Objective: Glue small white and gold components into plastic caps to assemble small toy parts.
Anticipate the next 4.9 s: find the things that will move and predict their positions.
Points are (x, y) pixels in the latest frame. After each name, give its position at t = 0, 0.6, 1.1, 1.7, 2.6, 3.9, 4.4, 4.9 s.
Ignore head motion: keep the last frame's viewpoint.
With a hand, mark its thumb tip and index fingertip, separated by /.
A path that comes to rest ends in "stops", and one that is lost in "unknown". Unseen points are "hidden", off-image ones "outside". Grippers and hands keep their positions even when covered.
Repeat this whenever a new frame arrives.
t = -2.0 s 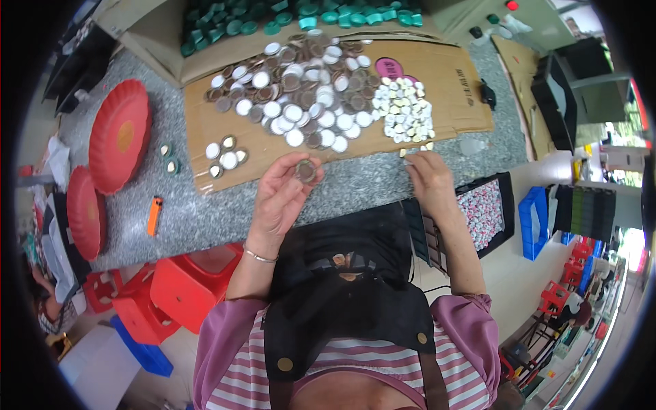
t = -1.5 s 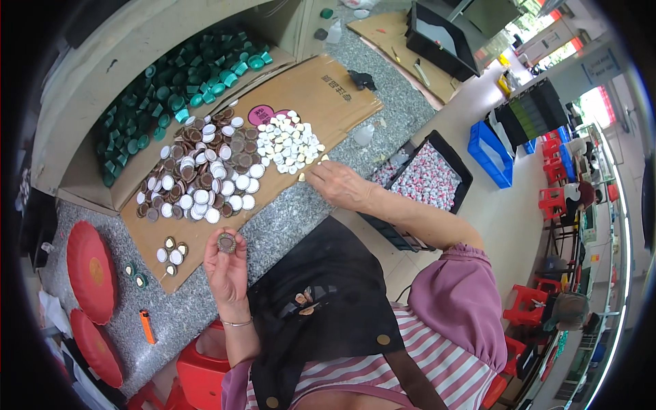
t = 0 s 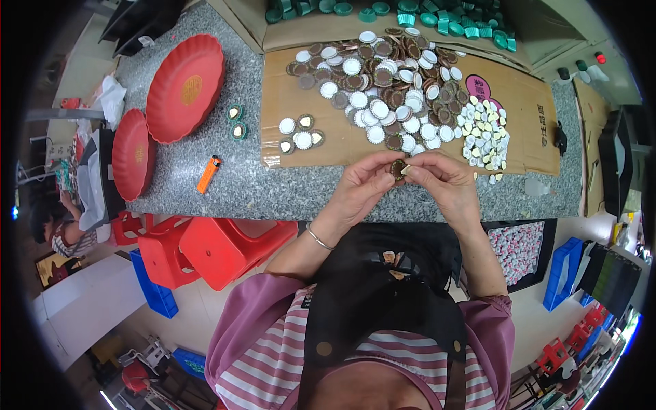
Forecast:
left hand: (390, 177)/(401, 153) (393, 182)/(401, 156) (394, 185)/(402, 159) (394, 187)/(404, 163) (392, 181)/(399, 168) (395, 180)/(403, 170) (388, 178)/(394, 169) (387, 185)/(394, 174)
right hand: (412, 171)/(407, 163) (408, 172)/(405, 167) (406, 175)/(404, 168) (403, 179)/(406, 173) (400, 183)/(405, 172) (403, 178)/(402, 175) (404, 177)/(398, 169) (397, 184)/(395, 173)

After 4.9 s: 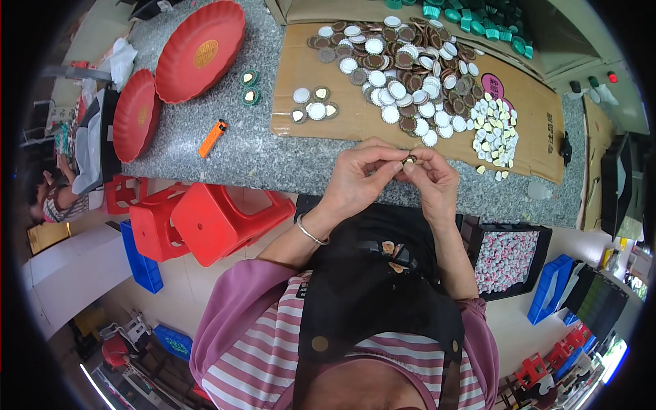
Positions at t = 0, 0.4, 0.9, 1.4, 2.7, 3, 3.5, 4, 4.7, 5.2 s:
brown plastic cap with white back: (409, 161) (403, 163) (398, 163) (396, 164) (375, 151) (375, 154) (371, 159) (354, 149) (298, 122) (264, 107)
small gold heart piece: (409, 162) (403, 163) (398, 162) (395, 165) (375, 155) (375, 156) (372, 159) (356, 151) hidden hidden
left hand: (397, 166)/(405, 156) (394, 168)/(402, 156) (390, 167)/(396, 158) (387, 168)/(392, 159) (372, 160)/(372, 149) (371, 160)/(373, 148) (370, 165)/(373, 154) (348, 152)/(349, 140) (294, 122)/(284, 109) (299, 123)/(290, 113)
right hand: (406, 166)/(406, 156) (405, 167)/(404, 156) (398, 167)/(397, 161) (398, 170)/(396, 161) (381, 161)/(380, 151) (382, 162)/(382, 152) (379, 165)/(381, 159) (368, 163)/(370, 150) (511, 216)/(525, 222) (531, 189)/(544, 188)

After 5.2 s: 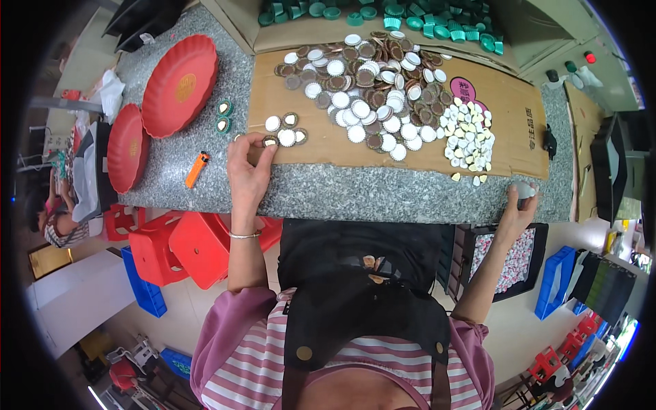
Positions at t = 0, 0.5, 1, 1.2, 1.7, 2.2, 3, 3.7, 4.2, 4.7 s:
brown plastic cap with white back: (356, 133) (356, 133) (356, 133) (355, 132) (358, 134) (396, 177) (383, 169) (363, 164) (362, 166) (366, 169)
small translucent glue bottle: (525, 191) (525, 200) (525, 200) (516, 200) (436, 195) (427, 175) (420, 171) (434, 196) (384, 206) (391, 208)
left hand: (273, 150)/(264, 142) (269, 145)/(261, 134) (293, 134)/(292, 127) (350, 141)/(348, 130) (354, 136)/(355, 128) (391, 178)/(399, 162) (381, 186)/(387, 156) (365, 182)/(368, 149) stops
right hand: (515, 187)/(529, 184) (522, 194)/(525, 187) (519, 192)/(523, 184) (510, 192)/(515, 182) (420, 190)/(427, 175) (409, 173)/(419, 162) (428, 174)/(429, 141) (452, 199)/(473, 179) (408, 211)/(430, 184) (404, 209)/(423, 185)

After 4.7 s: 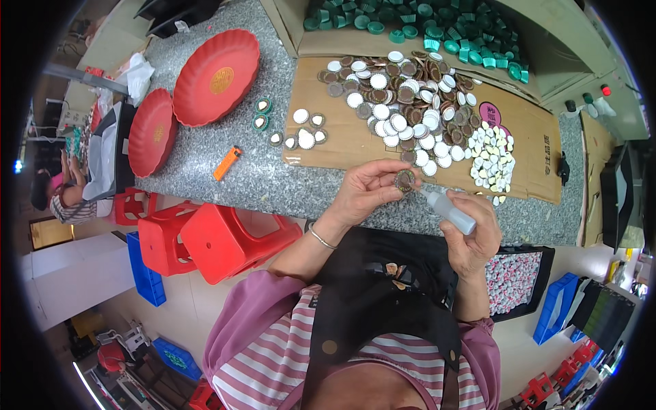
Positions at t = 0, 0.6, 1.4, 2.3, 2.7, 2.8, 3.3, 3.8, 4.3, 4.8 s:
brown plastic cap with white back: (405, 180) (405, 183) (402, 181) (403, 182) (405, 187) (404, 188) (407, 185) (399, 178) (397, 178) (386, 182)
small gold heart piece: (495, 201) (495, 201) (495, 201) (495, 201) (495, 201) (495, 201) (495, 201) (495, 201) (474, 203) (449, 206)
small translucent glue bottle: (452, 213) (452, 210) (450, 213) (452, 214) (453, 214) (453, 214) (470, 218) (536, 224) stops
left hand: (399, 196)/(409, 165) (400, 198)/(408, 166) (399, 199)/(406, 168) (394, 195)/(407, 167) (395, 196)/(409, 171) (395, 198)/(409, 172) (399, 199)/(410, 171) (390, 192)/(398, 162) (389, 193)/(399, 161) (378, 200)/(388, 166)
right hand: (437, 220)/(458, 200) (437, 219)/(457, 198) (433, 220)/(453, 200) (437, 221)/(453, 202) (438, 222)/(455, 202) (438, 222)/(455, 201) (457, 226)/(474, 210) (527, 218)/(537, 214) (495, 203)/(499, 197) (452, 212)/(446, 197)

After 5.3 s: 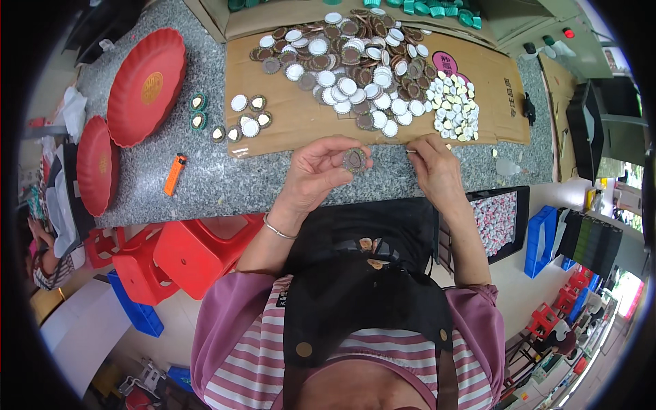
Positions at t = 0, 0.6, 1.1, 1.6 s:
brown plastic cap with white back: (355, 160) (371, 158) stops
small gold heart piece: (411, 152) (412, 167) (383, 158) (375, 156)
left hand: (350, 180)/(356, 143) (364, 175)/(370, 140) (359, 159)/(368, 138) (362, 160)/(369, 138)
right hand: (415, 157)/(417, 147) (417, 171)/(415, 163) (393, 158)/(390, 150) (386, 157)/(384, 149)

